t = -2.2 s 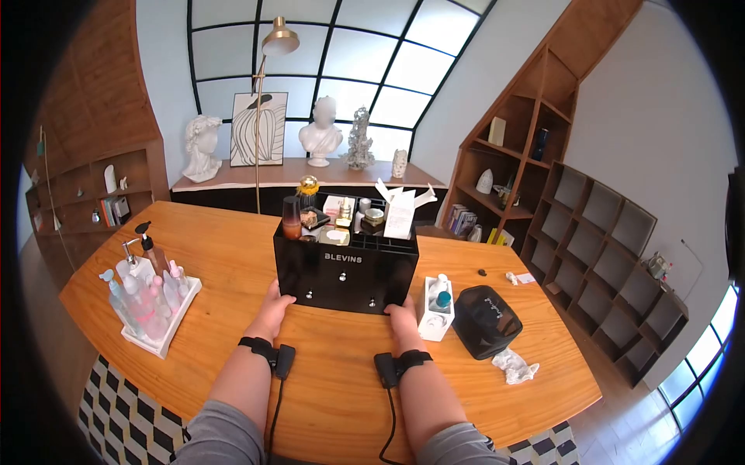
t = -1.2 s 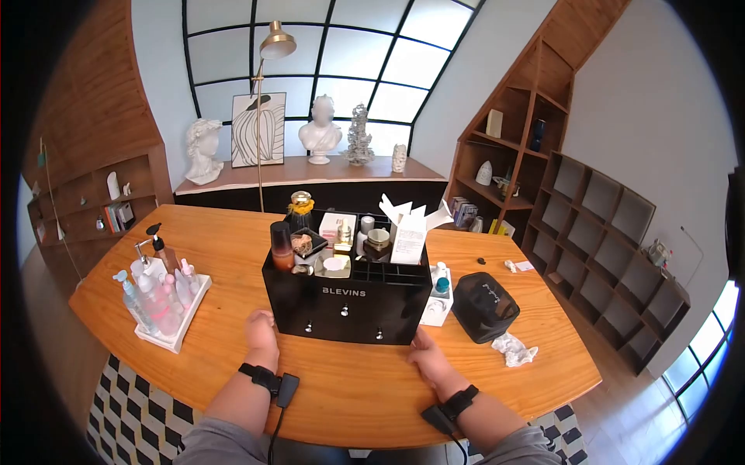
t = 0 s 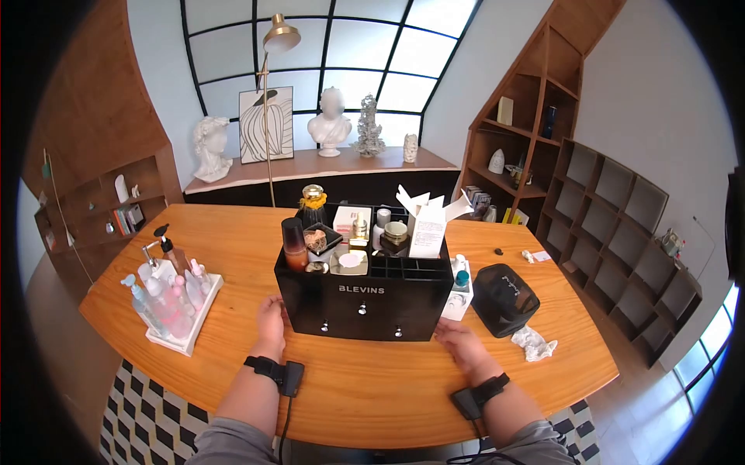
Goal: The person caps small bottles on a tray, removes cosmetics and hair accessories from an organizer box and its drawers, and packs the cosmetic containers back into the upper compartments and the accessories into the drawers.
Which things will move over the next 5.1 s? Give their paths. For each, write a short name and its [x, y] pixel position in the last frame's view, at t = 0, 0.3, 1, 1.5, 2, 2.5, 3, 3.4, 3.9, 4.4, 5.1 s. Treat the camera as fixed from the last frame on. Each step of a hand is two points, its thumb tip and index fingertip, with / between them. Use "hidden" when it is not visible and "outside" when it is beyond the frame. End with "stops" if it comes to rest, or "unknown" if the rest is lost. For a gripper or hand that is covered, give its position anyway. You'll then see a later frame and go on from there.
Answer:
left hand: [278, 301]/[285, 296] [278, 302]/[284, 296] [281, 300]/[287, 295] [280, 299]/[285, 294] [279, 297]/[284, 293] [278, 296]/[284, 292] [278, 295]/[283, 291] [277, 292]/[283, 288] [277, 292]/[283, 286] [277, 289]/[283, 284] [277, 285]/[282, 279]

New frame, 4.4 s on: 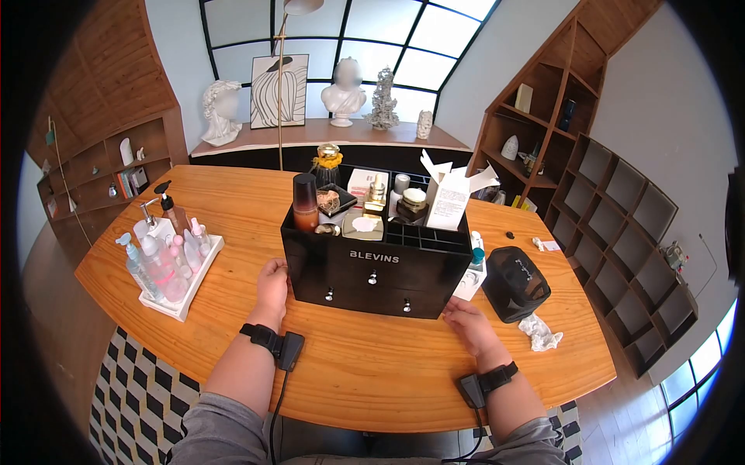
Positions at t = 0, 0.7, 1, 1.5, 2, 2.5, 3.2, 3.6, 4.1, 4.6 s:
brown bottle with black cap: [305, 202] [305, 202] [305, 202] [305, 202] [305, 202] [305, 202] [305, 202] [305, 202] [304, 187] [301, 180]
left hand: [286, 267]/[293, 262] [287, 263]/[292, 257] [287, 262]/[292, 257] [287, 259]/[292, 255] [285, 258]/[291, 253] [285, 255]/[291, 250] [286, 252]/[292, 248] [258, 201]/[247, 185] [323, 185]/[311, 175] [321, 183]/[308, 171]

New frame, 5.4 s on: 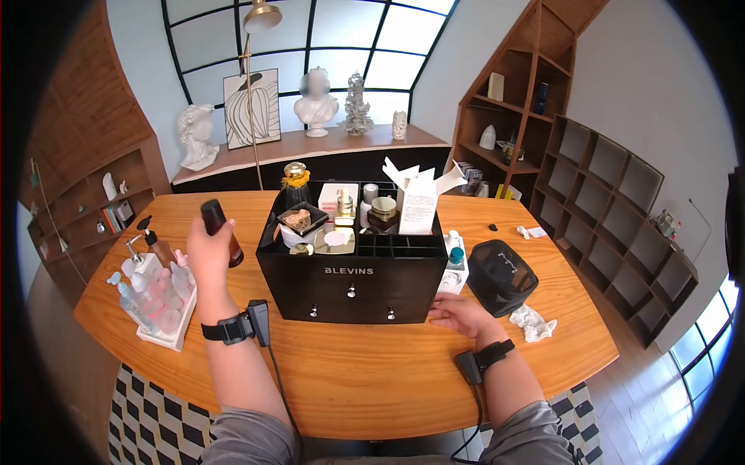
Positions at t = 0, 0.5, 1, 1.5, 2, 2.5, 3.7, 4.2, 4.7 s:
brown bottle with black cap: [222, 234] [248, 266] [252, 271] [251, 279] [246, 272] stops
small gold-lidded jar: [302, 250] [302, 250] [302, 250] [302, 250] hidden hidden [303, 224] [217, 215] [226, 250]
left hand: [227, 219]/[214, 220] [253, 258]/[240, 248] [255, 264]/[246, 257] [243, 258]/[234, 246] [309, 246]/[306, 247] [307, 241]/[296, 248] [308, 232]/[300, 239] [206, 207]/[202, 216] [232, 253]/[225, 233]

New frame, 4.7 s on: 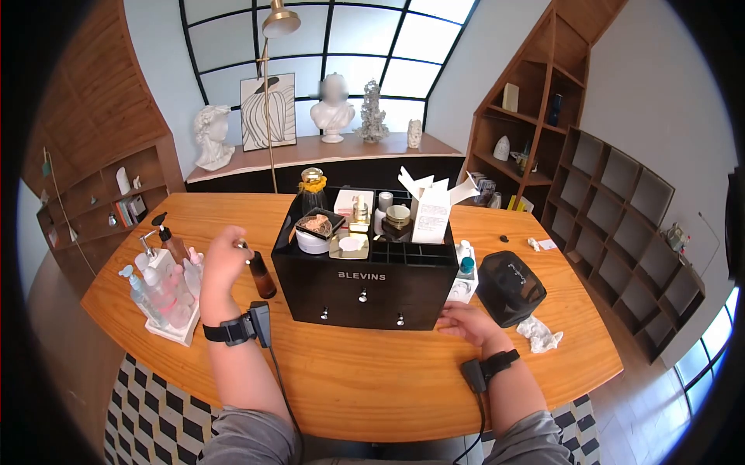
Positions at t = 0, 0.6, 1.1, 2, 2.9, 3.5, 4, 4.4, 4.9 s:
small gold-lidded jar: [241, 249] [219, 247] [236, 252] [270, 307] stops
black square compact: [319, 223] [319, 223] [319, 223] [319, 223] [330, 221] [331, 209] [247, 223] [243, 293] [227, 279]
round white jar: [313, 242] [313, 242] [313, 242] [313, 242] [312, 245] [317, 238] [247, 249] [241, 315] [246, 309]
left hand: [247, 253]/[241, 233] [227, 242]/[210, 220] [240, 253]/[233, 238] [253, 269]/[248, 255] [332, 238]/[318, 214] [335, 237]/[319, 208] [256, 244]/[242, 216] [252, 310]/[236, 284] [243, 287]/[230, 273]

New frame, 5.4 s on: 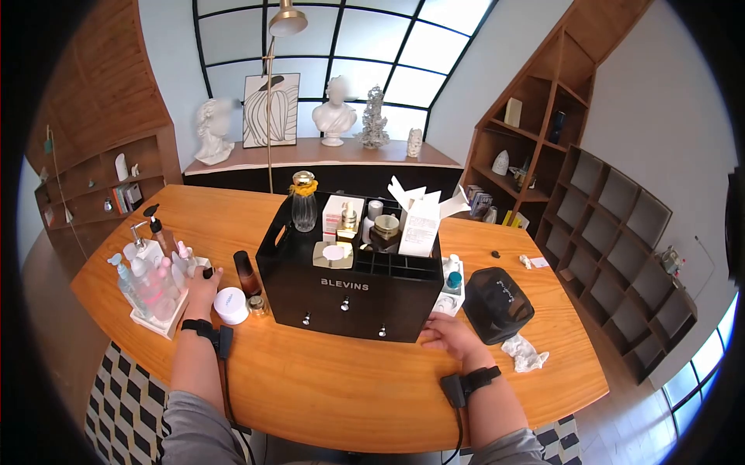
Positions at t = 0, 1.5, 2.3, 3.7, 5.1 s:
black square compact: [207, 273] [228, 282] [229, 288] stops
square perfume bottle with pale cap: [333, 255] [333, 255] [337, 253] [316, 248] [277, 231]
left hand: [221, 270]/[204, 266] [218, 286]/[218, 278] [333, 257]/[336, 253] [326, 257]/[309, 242] [288, 246]/[257, 198]

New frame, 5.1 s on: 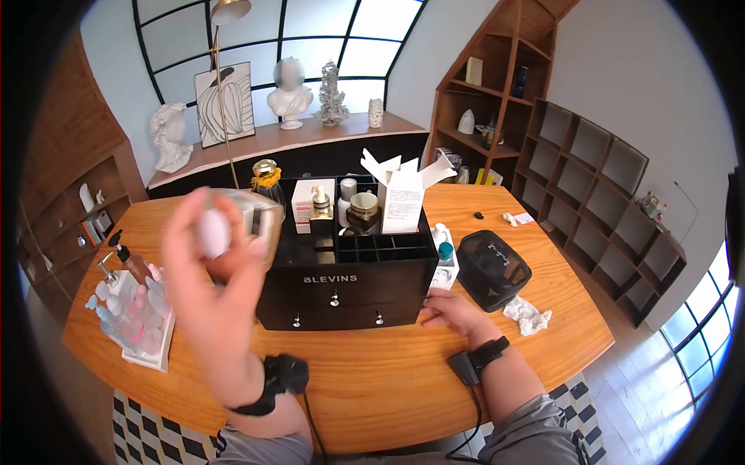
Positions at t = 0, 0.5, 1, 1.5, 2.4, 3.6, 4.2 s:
square perfume bottle with pale cap: [239, 232] [133, 271] [192, 346] stops
gold-topped dropper bottle: [321, 214] [321, 214] [321, 214] [321, 214] [321, 205] [317, 214] [278, 213]
left hand: [255, 248]/[207, 196] [138, 283]/[102, 249] [201, 348]/[178, 327] [201, 343]/[184, 328] [344, 242]/[332, 210] [343, 243]/[333, 227] [291, 215]/[281, 199]

